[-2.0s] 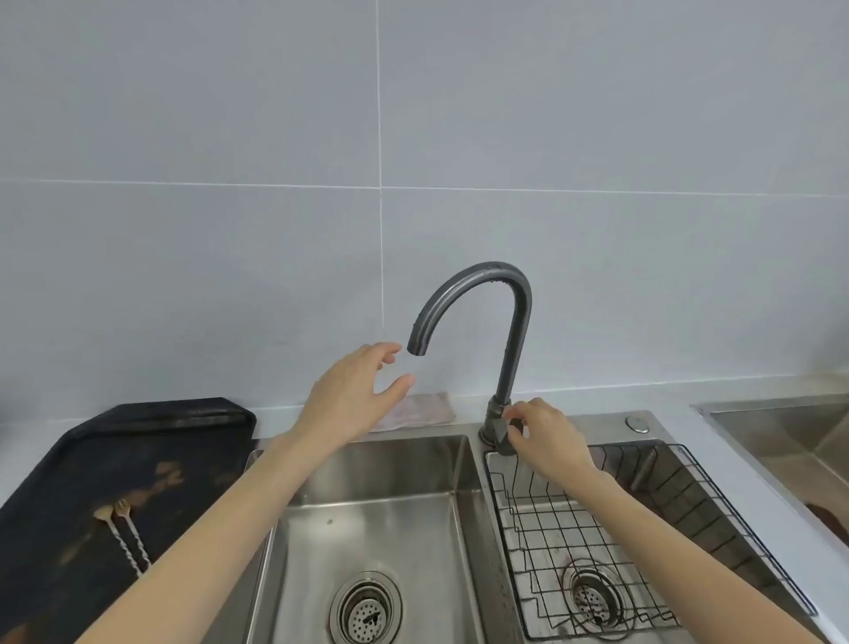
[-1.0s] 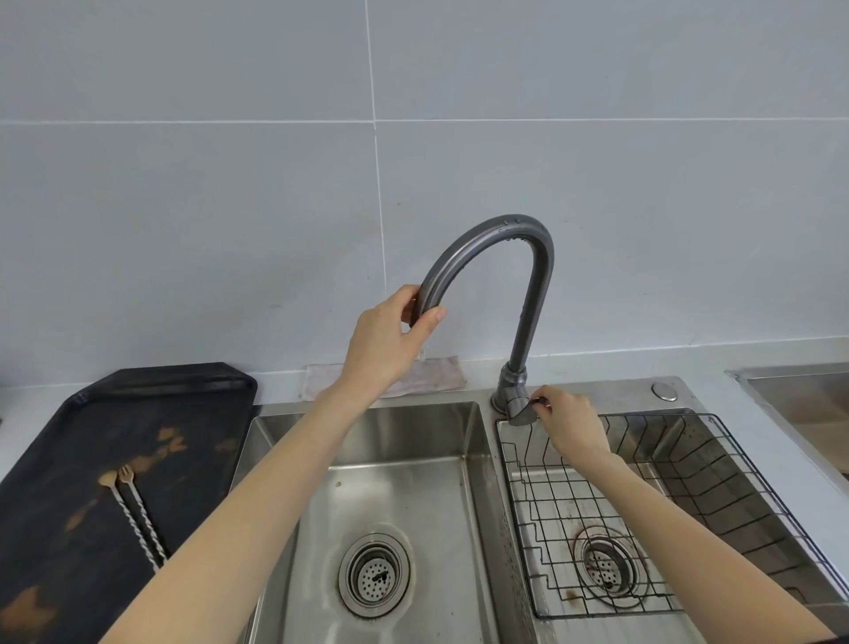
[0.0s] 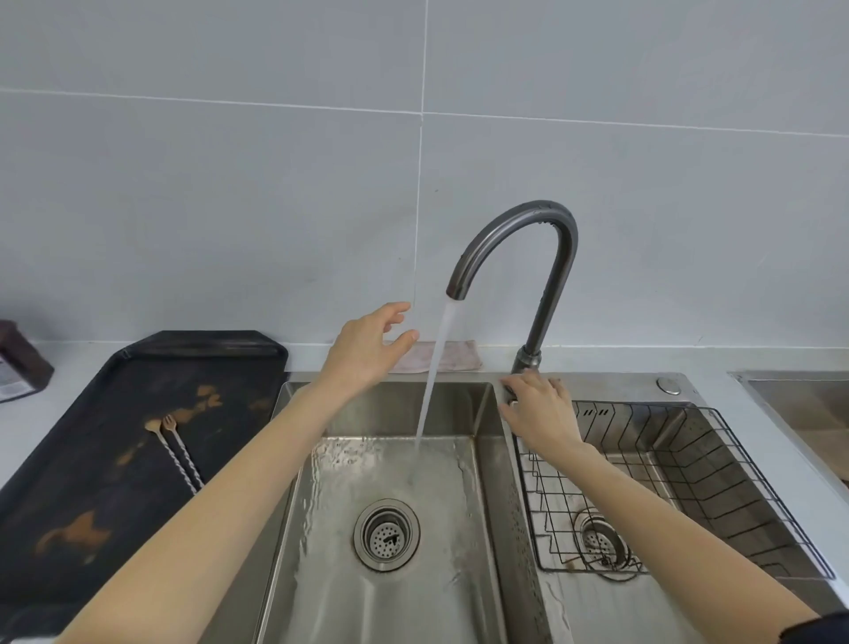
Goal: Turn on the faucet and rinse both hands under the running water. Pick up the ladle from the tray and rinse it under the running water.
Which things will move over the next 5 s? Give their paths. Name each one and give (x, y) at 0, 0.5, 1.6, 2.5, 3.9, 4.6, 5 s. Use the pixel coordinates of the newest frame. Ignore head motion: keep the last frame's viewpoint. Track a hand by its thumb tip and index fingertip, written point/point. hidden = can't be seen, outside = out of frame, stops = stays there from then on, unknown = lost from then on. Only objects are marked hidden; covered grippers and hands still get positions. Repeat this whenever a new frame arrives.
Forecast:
twisted metal bar spoon with fork end: (183, 474) (183, 474) (178, 464) (357, 427) (442, 457) (445, 455) (428, 432)
dark metal faucet lever: (525, 389) (543, 390) stops
left hand: (416, 328)/(407, 300) (297, 417)/(298, 392) (194, 519)/(198, 507) (369, 440)/(365, 408) (438, 378)/(436, 369) (438, 393)/(429, 351) (389, 419)/(398, 409)
right hand: (502, 396)/(502, 373) (365, 445)/(371, 428) (216, 497)/(228, 490) (376, 478)/(368, 485) (446, 522)/(453, 520) (448, 518)/(450, 507) (459, 447)/(447, 428)

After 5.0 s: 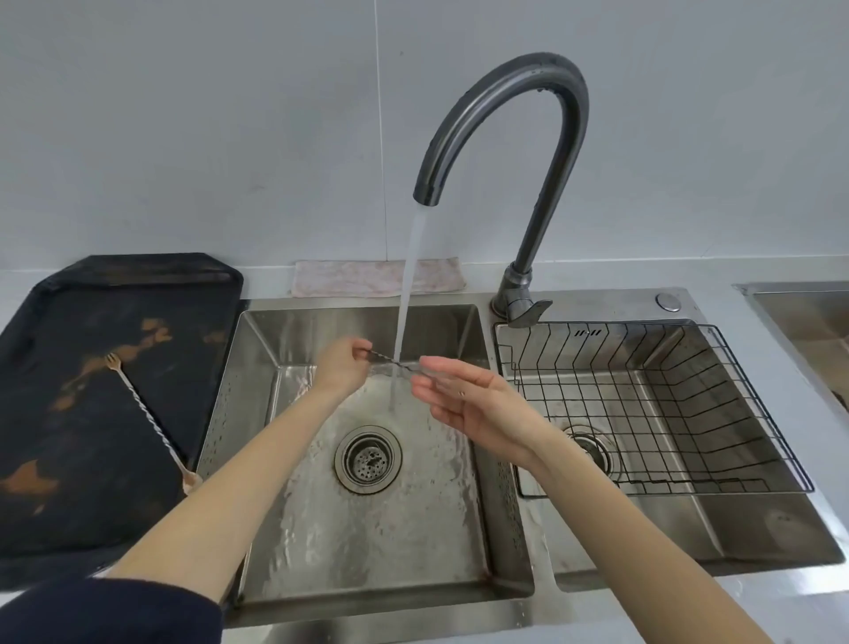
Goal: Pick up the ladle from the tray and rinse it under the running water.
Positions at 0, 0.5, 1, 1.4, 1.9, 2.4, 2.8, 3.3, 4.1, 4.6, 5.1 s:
twisted metal bar spoon with fork end: (402, 365) (387, 368) (373, 366) (372, 358) (383, 351) (413, 306) (395, 306) (396, 344) (374, 440) (376, 440) (383, 444)
left hand: (358, 352)/(369, 340) (371, 419)/(361, 435) (357, 421)/(343, 443) (351, 410)/(366, 401) (369, 396)/(385, 402) (415, 325)/(412, 350) (393, 335)/(399, 343) (363, 368)/(366, 363) (356, 432)/(362, 431) (349, 433)/(357, 429) (345, 417)/(347, 411)
right hand: (433, 384)/(419, 365) (399, 321)/(401, 317) (393, 306)/(393, 299) (386, 266)/(379, 271) (395, 269)/(389, 252) (417, 251)/(399, 248) (403, 251)/(392, 241) (431, 311)/(429, 303) (431, 431)/(426, 433) (427, 434)/(424, 435) (412, 433)/(412, 422)

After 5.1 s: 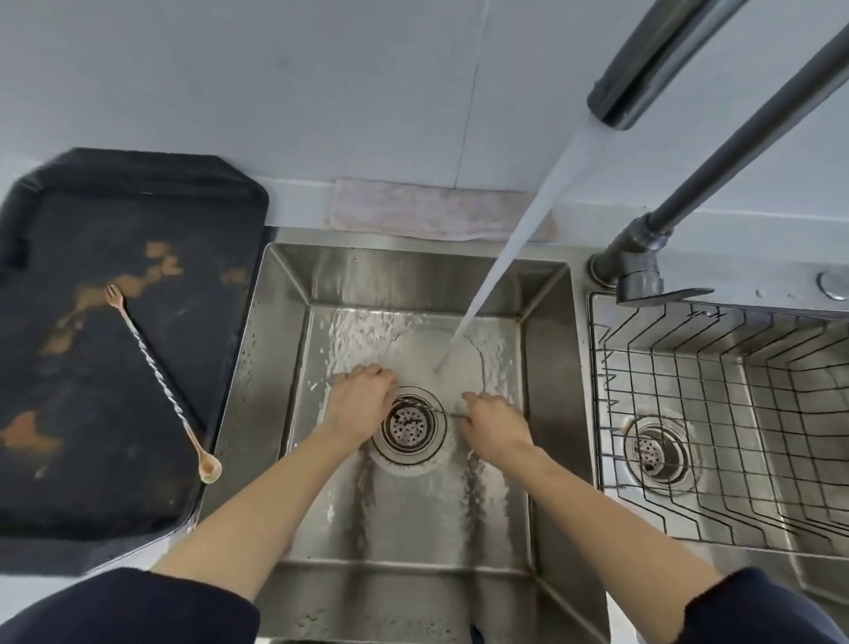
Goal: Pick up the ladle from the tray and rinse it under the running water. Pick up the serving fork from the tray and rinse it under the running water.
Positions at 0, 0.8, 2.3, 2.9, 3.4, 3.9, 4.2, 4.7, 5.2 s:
twisted metal bar spoon with fork end: (161, 380) (164, 383) (381, 399) (435, 389) (444, 378) (443, 374) (442, 370) (492, 338) (490, 361)
left hand: (388, 385)/(390, 375) (164, 376)/(159, 378) (376, 422)/(393, 430) (435, 407)/(445, 414) (432, 401)/(453, 393) (453, 382)/(463, 351) (456, 359)/(480, 373) (509, 328)/(522, 333) (513, 300)/(526, 309)
right hand: (466, 414)/(465, 396) (233, 437)/(249, 431) (413, 363)/(404, 340) (486, 304)/(461, 303) (491, 281)/(495, 254) (469, 297)/(489, 265) (490, 324)/(479, 309) (480, 411)/(464, 409) (473, 424)/(483, 435)

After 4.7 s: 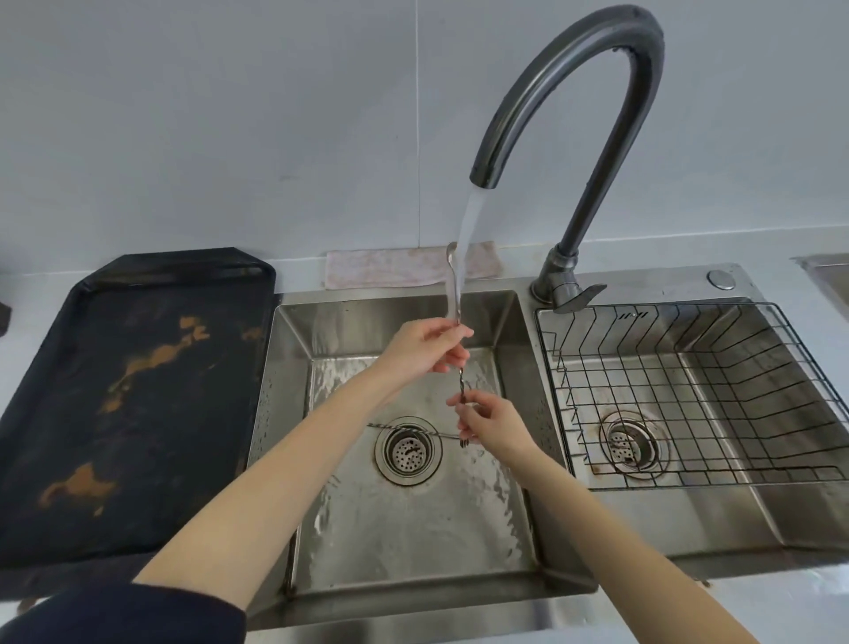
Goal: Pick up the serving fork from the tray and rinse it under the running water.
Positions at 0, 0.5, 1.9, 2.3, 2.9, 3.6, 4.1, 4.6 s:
twisted metal bar spoon with fork end: (459, 345) (459, 363) (460, 344) (440, 303) (426, 293) (402, 436) (404, 458) (411, 457)
left hand: (464, 327)/(476, 333) (464, 307)/(475, 314) (453, 237)/(471, 263) (437, 241)/(456, 235) (398, 239)/(414, 236) (346, 436)/(349, 433) (345, 461)/(345, 454) (353, 443)/(350, 436)
right hand: (459, 406)/(446, 405) (455, 416)/(464, 423) (466, 389)/(462, 388) (446, 338)/(444, 336) (439, 321)/(440, 325) (460, 422)/(458, 421) (458, 435)/(452, 436) (460, 430)/(457, 421)

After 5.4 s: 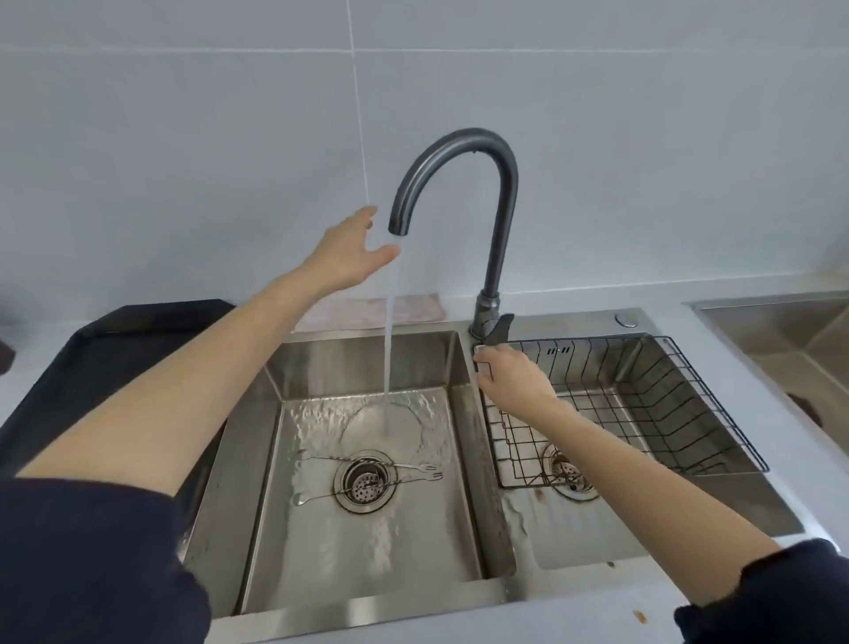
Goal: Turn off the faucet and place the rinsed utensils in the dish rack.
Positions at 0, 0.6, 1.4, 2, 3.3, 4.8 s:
left hand: (399, 241)/(375, 202) (430, 173)/(415, 173) (425, 175)/(411, 171) (422, 176)/(408, 170) (340, 431)/(318, 360) (316, 482)/(324, 479)
right hand: (480, 368)/(475, 352) (509, 320)/(507, 311) (507, 301)/(504, 304) (503, 293)/(503, 294) (393, 421)/(389, 377) (401, 475)/(392, 466)

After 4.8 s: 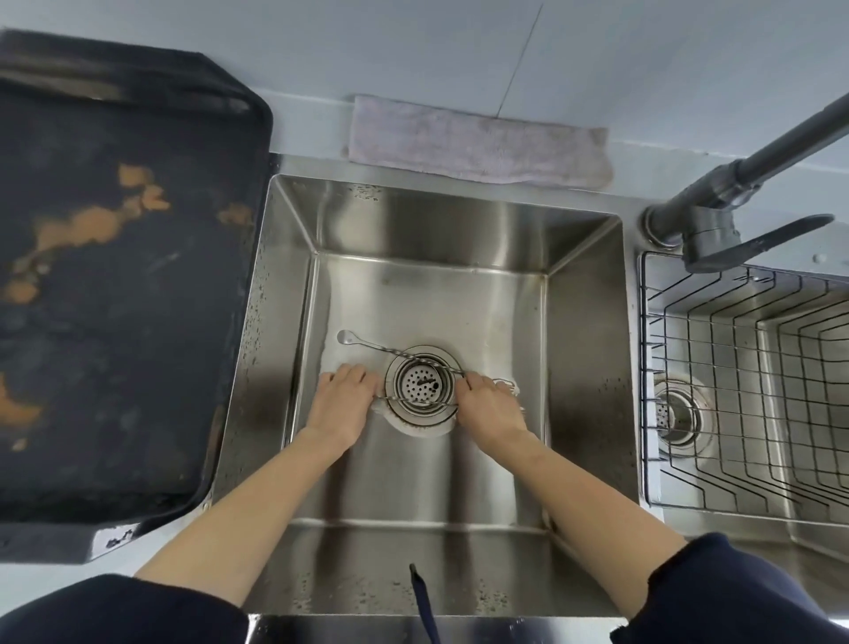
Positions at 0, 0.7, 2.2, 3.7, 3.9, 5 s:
twisted metal bar spoon with fork end: (419, 404) (452, 392) (811, 383) (748, 373) stops
left hand: (366, 385)/(375, 378) (377, 371)/(392, 361) (762, 364)/(749, 355) (738, 364)/(725, 343) (704, 391)/(693, 362) (412, 390)/(416, 333)
right hand: (476, 400)/(462, 378) (535, 393)/(519, 370) outside outside/(839, 368) outside/(825, 372) (508, 402)/(500, 357)

